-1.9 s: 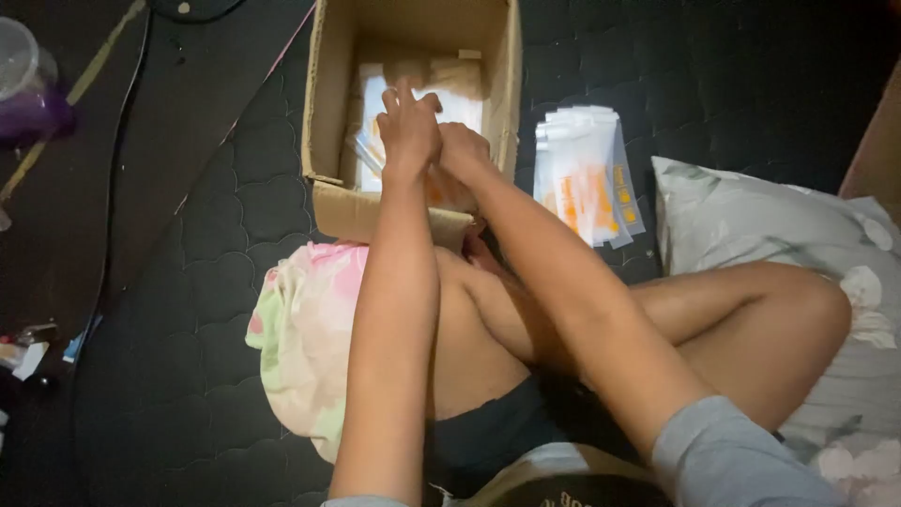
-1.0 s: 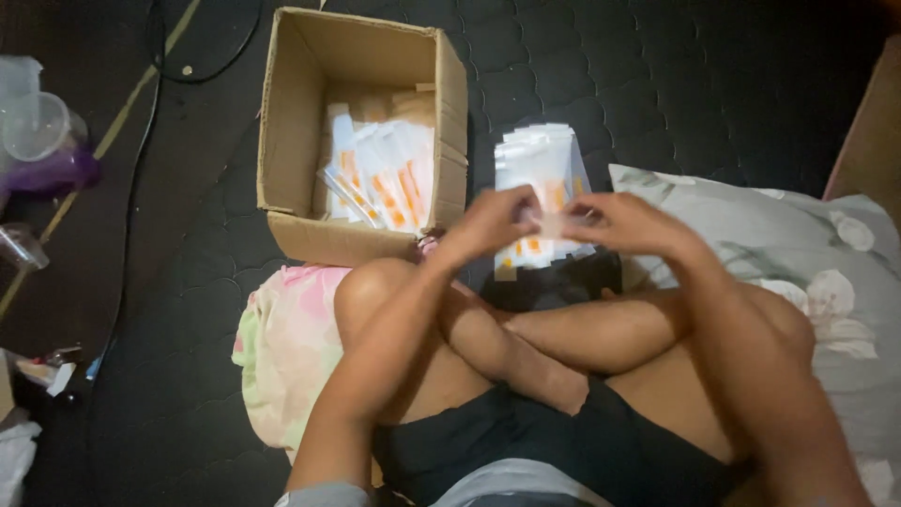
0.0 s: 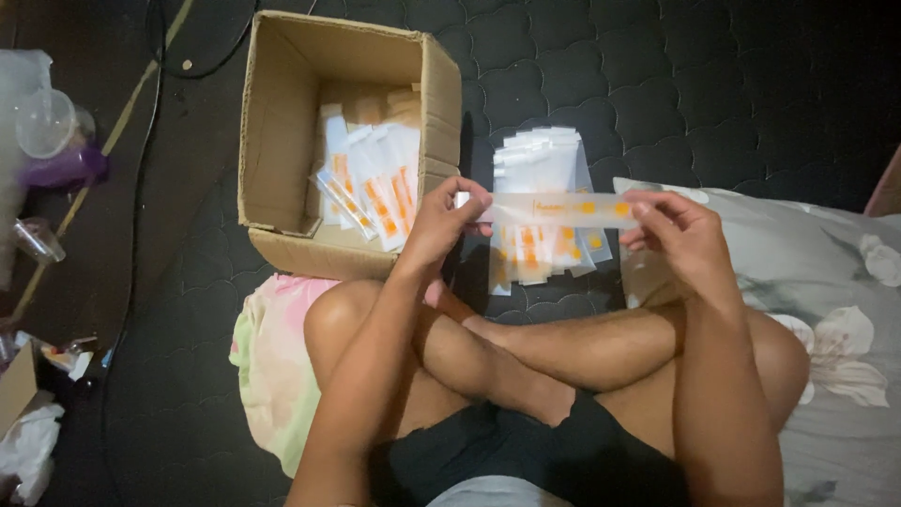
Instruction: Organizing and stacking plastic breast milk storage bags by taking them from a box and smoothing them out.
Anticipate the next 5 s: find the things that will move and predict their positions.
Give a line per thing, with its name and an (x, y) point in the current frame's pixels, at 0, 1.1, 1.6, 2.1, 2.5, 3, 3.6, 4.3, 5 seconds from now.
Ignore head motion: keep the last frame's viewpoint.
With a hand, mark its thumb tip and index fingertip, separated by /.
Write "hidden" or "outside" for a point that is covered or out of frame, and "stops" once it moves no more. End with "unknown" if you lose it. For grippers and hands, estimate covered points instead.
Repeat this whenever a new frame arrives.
translucent plastic storage bag with orange print: (552, 210) (559, 203) (563, 202) (561, 202) (571, 209) (588, 230) (543, 239) (533, 225) (533, 225)
left hand: (486, 197)/(483, 192) (489, 189)/(490, 183) (486, 190)/(491, 181) (486, 187)/(491, 180) (495, 214)/(496, 208) (569, 254)/(577, 227) (534, 171)/(531, 167) (525, 166)/(526, 160) (527, 163)/(529, 159)
right hand: (635, 205)/(629, 198) (650, 203)/(649, 196) (654, 204)/(653, 195) (655, 204)/(656, 194) (656, 200)/(660, 190) (602, 208)/(605, 182) (546, 257)/(556, 213) (529, 293)/(528, 250) (532, 294)/(527, 251)

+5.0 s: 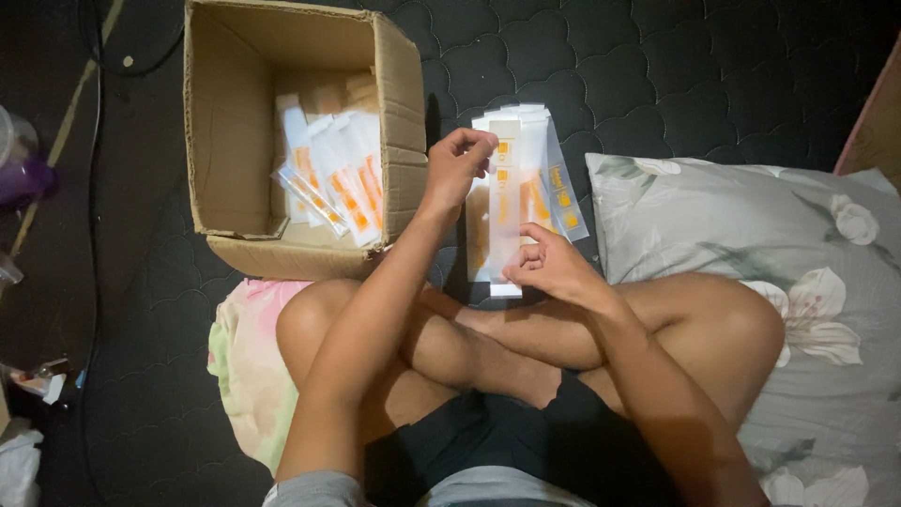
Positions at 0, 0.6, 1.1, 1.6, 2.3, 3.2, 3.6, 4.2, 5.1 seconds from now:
translucent plastic storage bag with orange print: (504, 207) (505, 204) (543, 189) (549, 186) (558, 178) (555, 180) (584, 195) (533, 234) (512, 191)
left hand: (493, 143)/(495, 138) (476, 137)/(480, 129) (502, 194)/(504, 190) (465, 189)/(467, 189) (463, 178)/(468, 171) (461, 176)/(467, 173) (496, 229)/(496, 229) (523, 197)/(524, 196) (507, 133)/(503, 128)
right hand: (508, 278)/(501, 234) (521, 267)/(521, 251) (568, 216)/(542, 207) (581, 185)/(586, 190) (613, 178)/(621, 182) (612, 181)/(618, 180) (620, 174)/(627, 172) (523, 210)/(536, 185) (516, 267)/(518, 238)

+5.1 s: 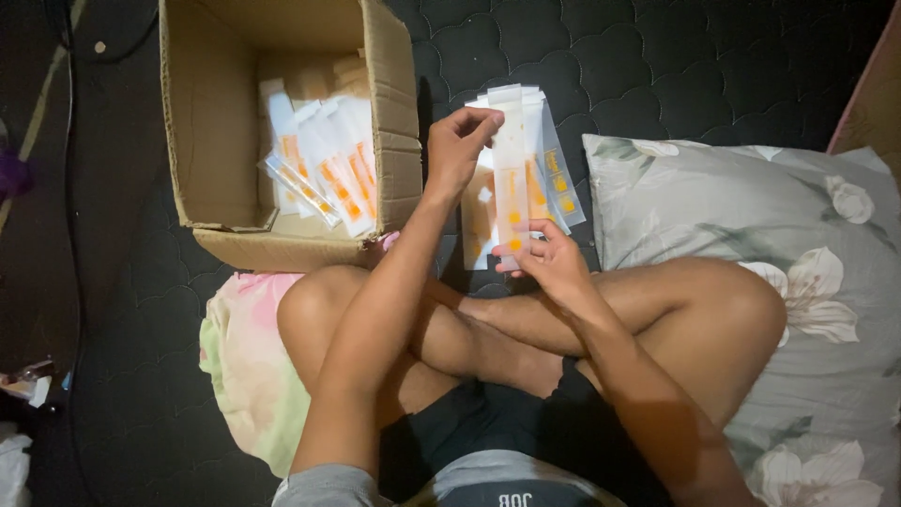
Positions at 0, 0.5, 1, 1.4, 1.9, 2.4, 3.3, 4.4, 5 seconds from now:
translucent plastic storage bag with orange print: (510, 177) (509, 177) (504, 176) (518, 184) (557, 218) (525, 217) (505, 198) (532, 178) (612, 214)
left hand: (504, 117)/(500, 112) (504, 117)/(501, 113) (497, 113)/(494, 110) (502, 142)/(488, 122) (514, 235)/(518, 224) (528, 165)/(532, 160) (492, 118)/(494, 117) (467, 112)/(473, 110) (531, 206)/(535, 200)
right hand: (515, 256)/(516, 226) (510, 269)/(512, 227) (510, 263)/(510, 235) (543, 235)/(542, 240) (610, 185)/(566, 190) (531, 201)/(525, 194) (518, 250)/(511, 244) (564, 226)/(583, 214) (539, 203)/(547, 203)

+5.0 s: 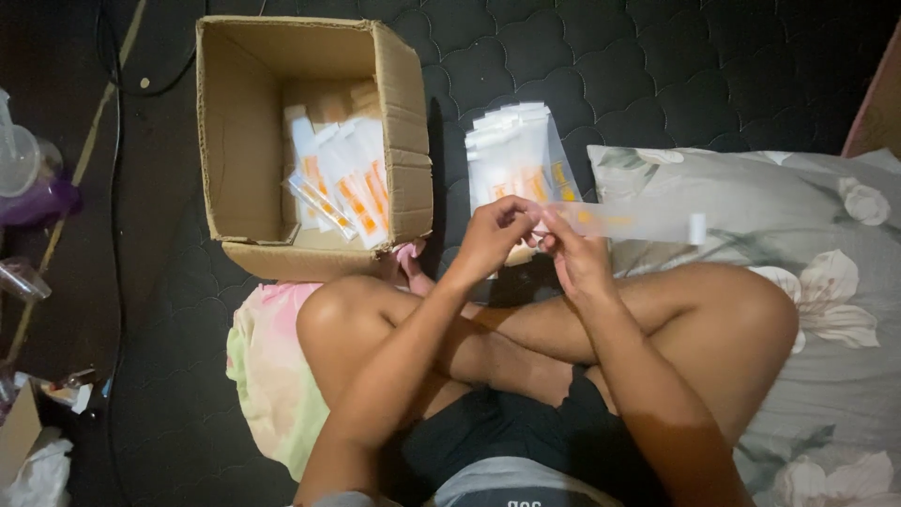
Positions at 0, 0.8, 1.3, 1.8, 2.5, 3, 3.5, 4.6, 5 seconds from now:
translucent plastic storage bag with orange print: (617, 224) (554, 195) (555, 193) (553, 192) (566, 193) (574, 231) (534, 223) (518, 204) (517, 203)
left hand: (535, 218)/(540, 212) (463, 192)/(470, 181) (462, 188)/(468, 178) (460, 184)/(466, 176) (469, 192)/(478, 187) (523, 256)/(534, 241) (534, 181)/(537, 179) (510, 146)/(509, 143) (508, 146)/(508, 141)
right hand: (546, 215)/(553, 215) (595, 192)/(602, 193) (597, 191)/(602, 190) (598, 194)/(601, 190) (607, 192)/(612, 189) (584, 196)/(584, 196) (518, 222)/(514, 218) (519, 280)/(515, 254) (518, 280)/(513, 255)

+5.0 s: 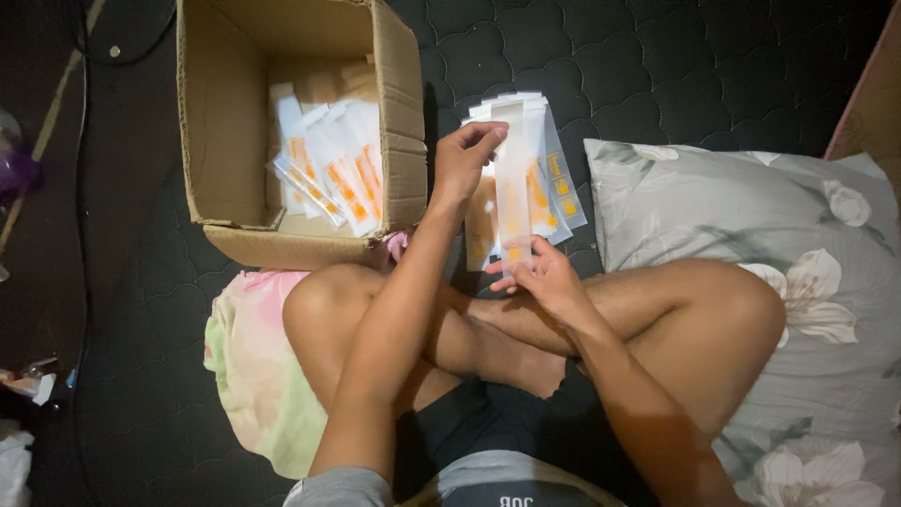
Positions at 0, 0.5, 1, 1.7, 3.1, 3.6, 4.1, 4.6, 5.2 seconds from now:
translucent plastic storage bag with orange print: (512, 192) (511, 183) (533, 169) (529, 183) (527, 180) (559, 187) (550, 243) (524, 207) (516, 191)
left hand: (505, 133)/(505, 128) (490, 125)/(490, 122) (470, 164)/(465, 166) (467, 183)/(463, 183) (456, 181)/(456, 178) (479, 201)/(481, 198) (538, 208)/(544, 194) (507, 134)/(505, 137) (498, 119)/(498, 124)
right hand: (510, 270)/(506, 245) (523, 259)/(520, 247) (627, 183)/(600, 185) (584, 188)/(592, 187) (612, 181)/(615, 179) (640, 171)/(642, 170) (559, 196)/(563, 186) (526, 228)/(530, 210) (524, 256)/(525, 233)

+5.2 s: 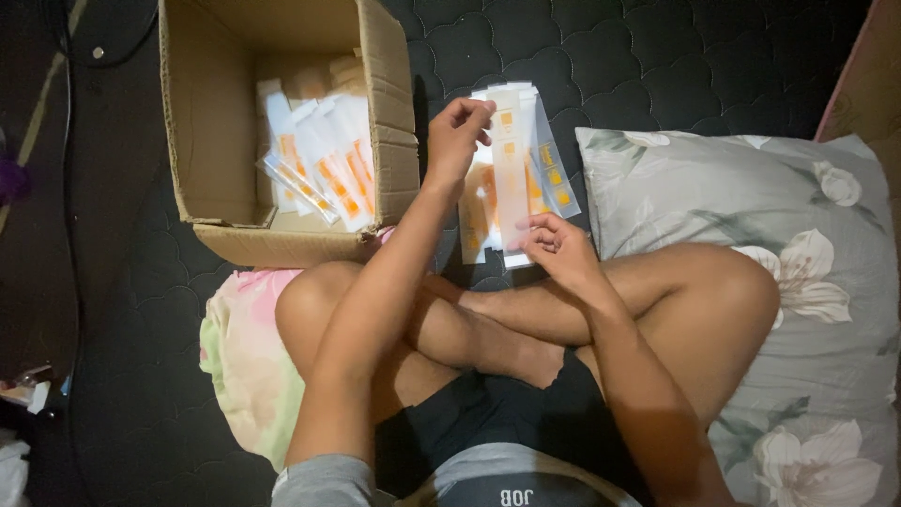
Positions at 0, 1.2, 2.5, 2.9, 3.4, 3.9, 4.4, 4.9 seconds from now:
left hand: (491, 108)/(491, 113) (491, 138)/(492, 146) (484, 118)/(485, 125) (483, 120)/(486, 132) (481, 124)/(485, 132) (483, 153)/(478, 149) (510, 130)/(502, 94) (310, 184)/(304, 174)
right hand: (521, 246)/(521, 222) (527, 245)/(529, 236) (518, 242)/(511, 236) (521, 253)/(512, 248) (521, 253)/(511, 249) (511, 261)/(519, 240) (502, 239)/(511, 219) (338, 181)/(324, 176)

